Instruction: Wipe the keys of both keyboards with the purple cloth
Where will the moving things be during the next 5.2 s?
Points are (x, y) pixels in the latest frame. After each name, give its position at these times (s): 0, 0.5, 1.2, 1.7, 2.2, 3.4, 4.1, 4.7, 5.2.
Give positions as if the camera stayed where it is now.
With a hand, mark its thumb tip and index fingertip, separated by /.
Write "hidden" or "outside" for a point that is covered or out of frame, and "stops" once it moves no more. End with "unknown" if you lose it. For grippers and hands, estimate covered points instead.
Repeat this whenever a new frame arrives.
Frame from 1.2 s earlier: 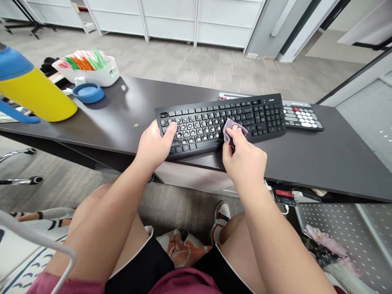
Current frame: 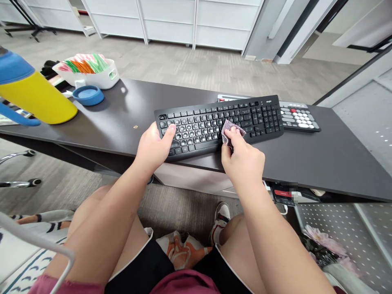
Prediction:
purple patterned cloth: (231, 130) (231, 130) (231, 129) (231, 130) (231, 130) (208, 138) (181, 155) (178, 155) (186, 163)
right hand: (228, 144)/(226, 132) (228, 144)/(226, 132) (228, 145)/(226, 131) (227, 145)/(226, 131) (228, 144)/(226, 132) (211, 151)/(204, 140) (186, 169)/(176, 159) (174, 174)/(168, 163) (196, 155)/(187, 150)

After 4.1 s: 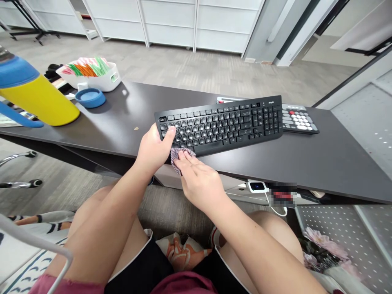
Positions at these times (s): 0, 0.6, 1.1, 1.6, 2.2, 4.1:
black keyboard: (220, 127) (219, 127) (221, 126) (225, 131) (227, 134) (228, 134)
purple patterned cloth: (181, 156) (177, 156) (186, 164) (213, 145) (241, 125) hidden
left hand: (174, 127)/(170, 127) (173, 126)/(169, 127) (175, 127)/(174, 128) (177, 127)/(176, 126) (179, 131)/(176, 125) (177, 131)/(179, 127)
right hand: (185, 170)/(176, 160) (174, 176)/(168, 164) (195, 156)/(186, 151) unknown

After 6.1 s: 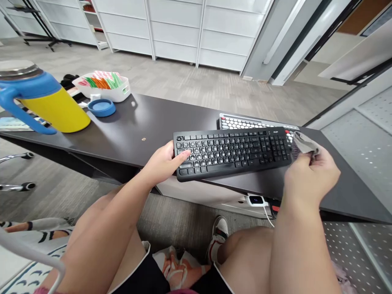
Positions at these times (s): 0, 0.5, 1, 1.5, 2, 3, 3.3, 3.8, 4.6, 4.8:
black keyboard: (233, 152) (226, 151) (226, 150) (226, 150) (226, 150) (196, 122) (174, 107) (153, 110) (149, 112) (149, 112)
purple patterned cloth: (303, 145) (261, 145) (260, 145) (256, 146) (209, 159) (216, 161) (216, 158) (213, 159) stops
left hand: (190, 151)/(190, 145) (185, 146)/(186, 142) (183, 145)/(186, 142) (182, 145)/(185, 142) (182, 141)/(184, 142) (132, 122)/(140, 124) (114, 122)/(125, 121) (110, 127)/(119, 131) (125, 128)/(124, 125) (126, 129)/(125, 124)
right hand: (302, 151)/(301, 138) (261, 154)/(261, 144) (260, 154)/(259, 145) (256, 155)/(255, 146) (210, 172)/(204, 154) (230, 169)/(215, 156) (227, 164)/(216, 152) (222, 164)/(212, 152) (219, 165)/(210, 153) (219, 165)/(209, 154)

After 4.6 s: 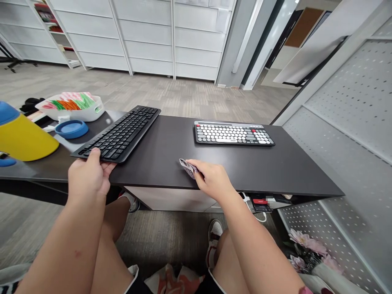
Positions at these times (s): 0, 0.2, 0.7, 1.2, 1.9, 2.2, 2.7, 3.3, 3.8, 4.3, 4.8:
black keyboard: (122, 131) (122, 131) (163, 122) (291, 170) (348, 176) (316, 175) (301, 166) (289, 157) stops
grey keyboard with round white keys: (233, 134) (233, 134) (233, 134) (233, 134) (230, 131) (214, 131) (186, 146) (186, 148) (184, 149) (187, 145) (189, 150)
purple patterned cloth: (189, 168) (188, 168) (212, 162) (314, 164) (359, 179) (332, 169) (294, 151) (297, 147) (232, 144) (242, 148) (246, 145)
left hand: (98, 150)/(97, 147) (99, 151)/(97, 146) (134, 148)/(130, 143) (234, 170)/(231, 160) (227, 145)/(228, 118) (211, 146)/(213, 118) (178, 163)/(184, 133) (147, 140)/(146, 135) (145, 144)/(144, 138) (146, 138)/(147, 133) (141, 133)/(154, 140)
right hand: (196, 172)/(186, 162) (196, 172)/(186, 163) (218, 157)/(210, 149) (319, 161)/(314, 160) (374, 180)/(363, 180) (340, 164)/(332, 166) (294, 150)/(291, 150) (301, 142)/(301, 147) (235, 146)/(233, 146) (240, 146)/(241, 144) (245, 145)/(245, 143)

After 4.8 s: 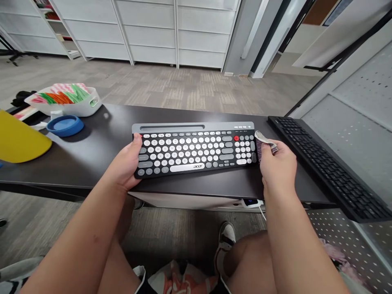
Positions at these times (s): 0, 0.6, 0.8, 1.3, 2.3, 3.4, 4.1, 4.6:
grey keyboard with round white keys: (195, 149) (198, 154) (198, 153) (198, 152) (200, 153) stops
purple patterned cloth: (263, 144) (258, 137) (245, 138) (241, 140) (238, 140) (225, 146) (218, 154) (211, 159)
left hand: (138, 131)/(155, 138) (149, 138)/(157, 144) (151, 140)/(158, 144) (151, 138)/(158, 145) (155, 139)/(161, 147) (155, 139)/(161, 147) (155, 141)/(161, 147) (157, 141)/(162, 146)
right hand: (263, 144)/(261, 141) (257, 148)/(258, 135) (248, 150)/(245, 136) (242, 150)/(238, 138) (241, 153)/(236, 140) (230, 158)/(224, 146) (218, 161)/(211, 156) (217, 162)/(202, 159)

